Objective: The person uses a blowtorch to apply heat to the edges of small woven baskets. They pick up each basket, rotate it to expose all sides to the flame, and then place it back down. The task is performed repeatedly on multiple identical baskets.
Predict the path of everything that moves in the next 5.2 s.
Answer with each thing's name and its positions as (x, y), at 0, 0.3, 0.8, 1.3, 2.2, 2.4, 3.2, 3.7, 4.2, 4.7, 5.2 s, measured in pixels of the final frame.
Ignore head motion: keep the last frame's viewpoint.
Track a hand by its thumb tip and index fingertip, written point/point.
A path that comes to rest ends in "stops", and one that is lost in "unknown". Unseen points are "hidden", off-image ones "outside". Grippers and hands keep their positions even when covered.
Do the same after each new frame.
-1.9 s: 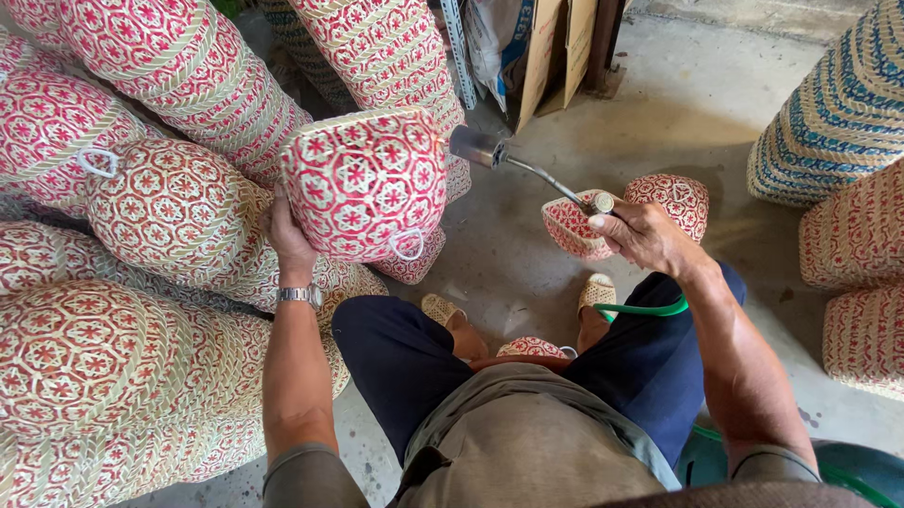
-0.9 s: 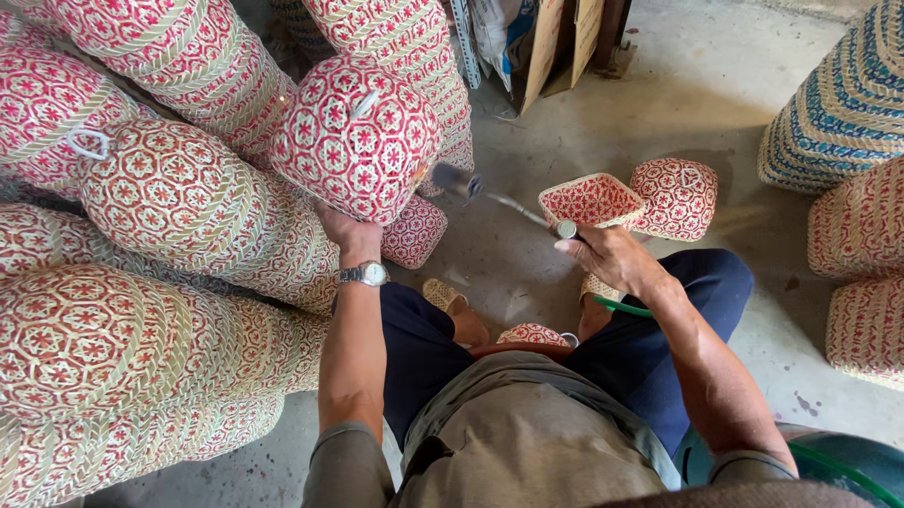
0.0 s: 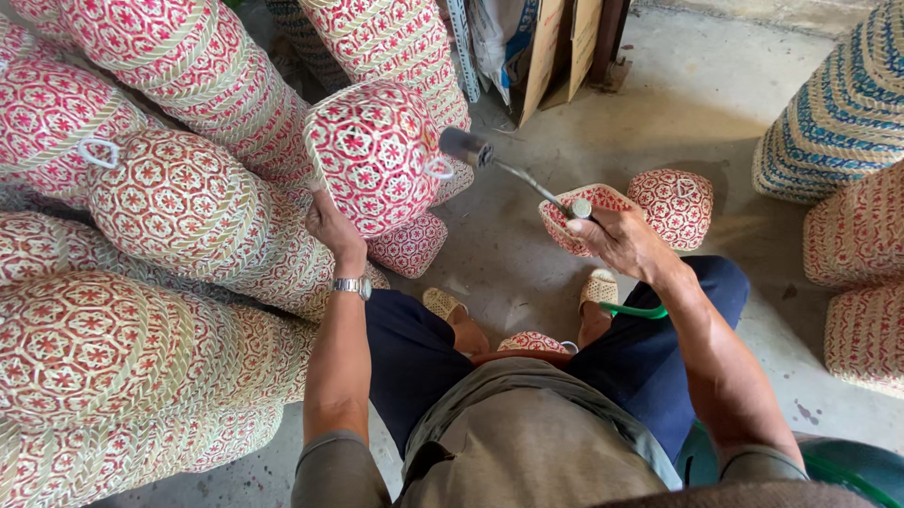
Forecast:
metal blowtorch with green hose: (533, 182) (533, 169) (536, 193) (544, 186) (522, 205) (508, 188) (510, 224) (539, 187) (539, 180) (539, 175) (537, 135)
small red-patterned woven basket: (373, 158) (384, 167) (384, 179) (387, 185) (395, 186) (415, 187) (372, 168) (374, 165) (400, 175) (371, 149) (408, 150)
left hand: (312, 184)/(336, 213) (320, 186)/(338, 218) (319, 192)/(336, 220) (312, 198)/(329, 228) (348, 209)/(363, 214) (382, 216)/(395, 213) (351, 200)/(360, 184) (328, 201)/(339, 188) (345, 191)/(354, 187) (388, 204)/(387, 191) (419, 222)/(426, 212)
right hand: (574, 233)/(584, 231) (569, 214)/(582, 218) (573, 232)/(590, 246) (583, 216)/(605, 240) (563, 232)/(588, 249) (549, 222)/(570, 226) (551, 245)/(574, 247) (576, 226)/(593, 248) (589, 209)/(608, 239) (580, 212)/(601, 220) (566, 175)/(583, 182)

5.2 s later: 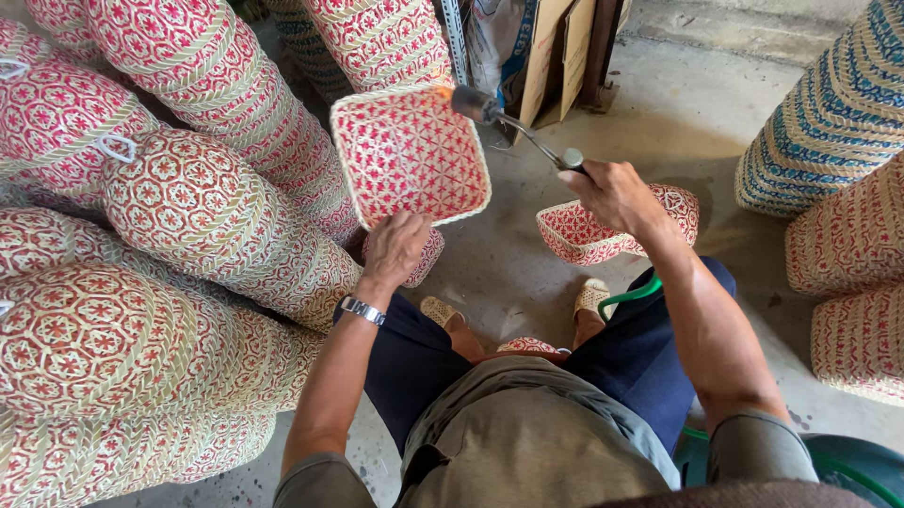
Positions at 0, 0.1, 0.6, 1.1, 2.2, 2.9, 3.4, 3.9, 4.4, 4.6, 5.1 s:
metal blowtorch with green hose: (534, 138) (506, 139) (568, 115) (566, 124) (462, 219) (485, 216) (480, 226) (485, 210) (494, 199) (484, 188) (535, 197)
small red-patterned woven basket: (410, 155) (426, 158) (465, 161) (514, 251) (442, 194) (442, 187) (404, 172) (382, 174) (385, 178) (403, 181) (392, 162)
left hand: (419, 226)/(427, 216) (433, 229)/(441, 218) (492, 242)/(491, 229) (455, 238)/(447, 225) (420, 244)/(407, 229) (422, 242)/(410, 232) (397, 240)/(367, 226) (390, 246)/(361, 236) (393, 244)/(365, 235) (409, 247)/(383, 239) (365, 216)/(349, 213)
right hand: (562, 176)/(579, 184) (538, 179)/(554, 181) (543, 187)/(565, 199) (566, 197)/(594, 198) (507, 255)/(520, 247) (514, 249)/(526, 245) (514, 256)/(525, 248) (517, 250)/(531, 236) (527, 242)/(541, 232) (512, 228)/(528, 223) (569, 241)/(584, 247)

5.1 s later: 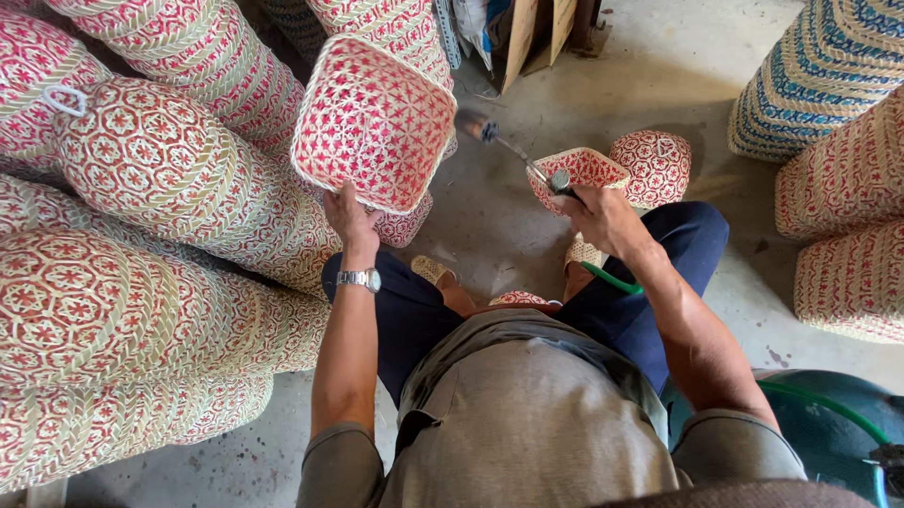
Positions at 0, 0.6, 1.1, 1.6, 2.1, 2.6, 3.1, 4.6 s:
metal blowtorch with green hose: (524, 158) (490, 165) (512, 171) (535, 157) (540, 162) (520, 144) (541, 151) (541, 164)
small red-patterned woven basket: (374, 124) (441, 157) (422, 152) (400, 170) (383, 170) (403, 160) (360, 147) (361, 143)
left hand: (348, 182)/(332, 180) (392, 182)/(398, 191) (366, 168)/(378, 183) (345, 135)/(340, 130) (363, 129)/(357, 105) (356, 170)/(368, 153) (291, 183)/(301, 170) (307, 180)/(318, 164)
right hand: (559, 203)/(574, 210) (527, 202)/(539, 200) (553, 220)/(563, 216) (585, 197)/(599, 223) (587, 201)/(602, 226) (568, 178)/(585, 204) (585, 180)/(600, 209) (583, 188)/(598, 211)

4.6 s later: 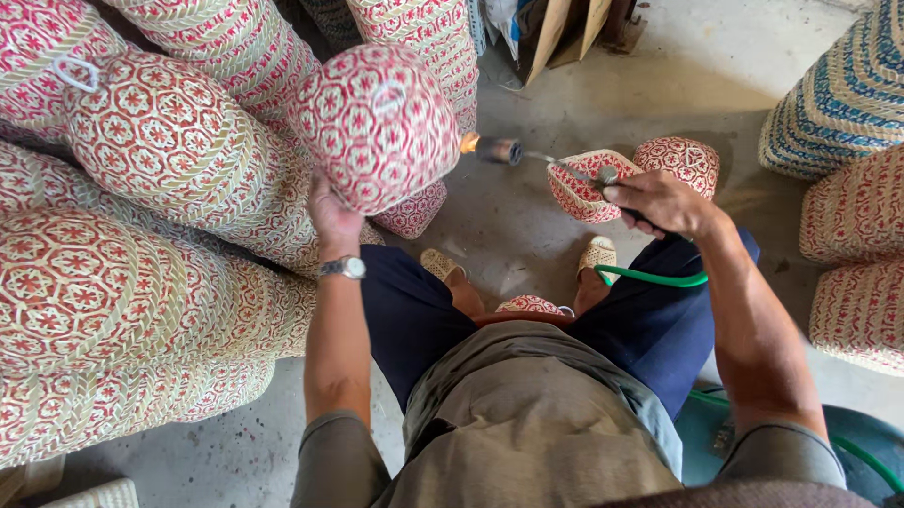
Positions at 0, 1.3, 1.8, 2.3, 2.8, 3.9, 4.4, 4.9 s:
metal blowtorch with green hose: (564, 165) (642, 12) (632, 4) (627, 2) (640, 1) (648, 24) (569, 92) (563, 93)
small red-patterned woven basket: (376, 127) (340, 59) (351, 74) (346, 30) (409, 158) stops
small red-patterned woven basket: (590, 186) (590, 186) (590, 186) (590, 186) (590, 186) (502, 256) (443, 154) (398, 137)
left hand: (319, 165)/(331, 149) (336, 191)/(341, 187) (339, 199)/(346, 201) (401, 176)/(350, 169) (443, 197)/(426, 174) (508, 248)/(504, 243) (398, 143)/(403, 154) (319, 141)/(327, 147)
right hand: (606, 193)/(619, 218) (641, 74)/(631, 103) (631, 66)/(620, 97) (626, 66)/(618, 92) (637, 60)/(630, 83) (641, 80)/(643, 100) (611, 129)/(616, 156) (611, 131)/(625, 163)

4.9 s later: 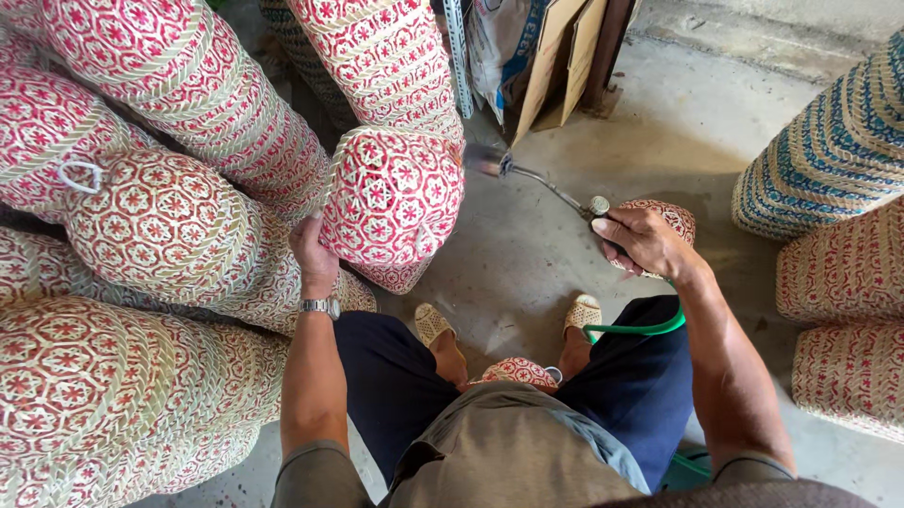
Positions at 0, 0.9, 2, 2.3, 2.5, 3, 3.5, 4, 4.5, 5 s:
metal blowtorch with green hose: (551, 186) (531, 234) (539, 213) (546, 190) (523, 197) (511, 205) (499, 232) (545, 214) (506, 218) (553, 195)
small red-patterned woven basket: (393, 198) (363, 162) (389, 187) (403, 201) (404, 201) (410, 186) (376, 180) (384, 181) (381, 187) (392, 176)
left hand: (316, 215)/(324, 221) (313, 220)/(330, 195) (324, 210)/(331, 233) (342, 214)/(343, 238) (350, 211)/(354, 236) (370, 218)/(381, 223) (348, 211)/(361, 197) (333, 209)/(341, 197) (400, 232)/(399, 217) (339, 237)/(340, 219)
right hand: (597, 225)/(610, 254) (575, 261)/(592, 282) (574, 246)/(591, 271) (585, 222)/(597, 244) (572, 228)/(590, 248) (552, 244)/(573, 245) (544, 268)/(559, 270) (580, 246)/(594, 272) (555, 252)/(571, 260) (595, 229)/(609, 257)

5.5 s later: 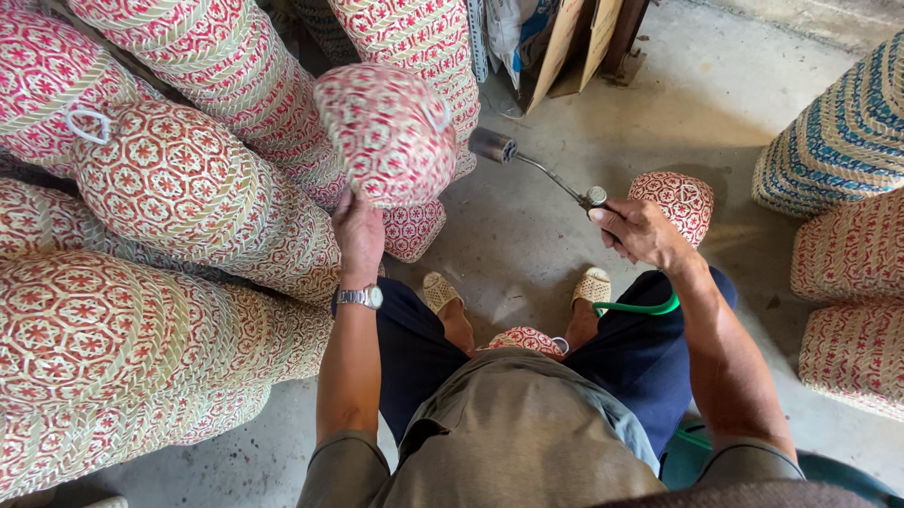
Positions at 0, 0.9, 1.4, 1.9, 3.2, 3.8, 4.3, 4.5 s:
metal blowtorch with green hose: (552, 175) (551, 152) (478, 143) (488, 146) (581, 110) (549, 129) (482, 223) (479, 215)
small red-patterned woven basket: (386, 134) (384, 132) (439, 146) (437, 153) (523, 234) (506, 235) (471, 193) (462, 195)
left hand: (358, 189)/(361, 171) (393, 223)/(404, 204) (431, 237)/(443, 218) (429, 238)/(438, 223) (466, 231)/(434, 196) (445, 238)/(448, 246) (432, 240)/(433, 226) (429, 241)/(430, 227)
right hand: (592, 217)/(605, 241) (590, 193)/(605, 213) (518, 179)/(536, 181) (518, 190)/(537, 194) (570, 192)/(592, 191) (571, 194)/(579, 197) (518, 254)/(528, 248) (516, 253)/(527, 246)

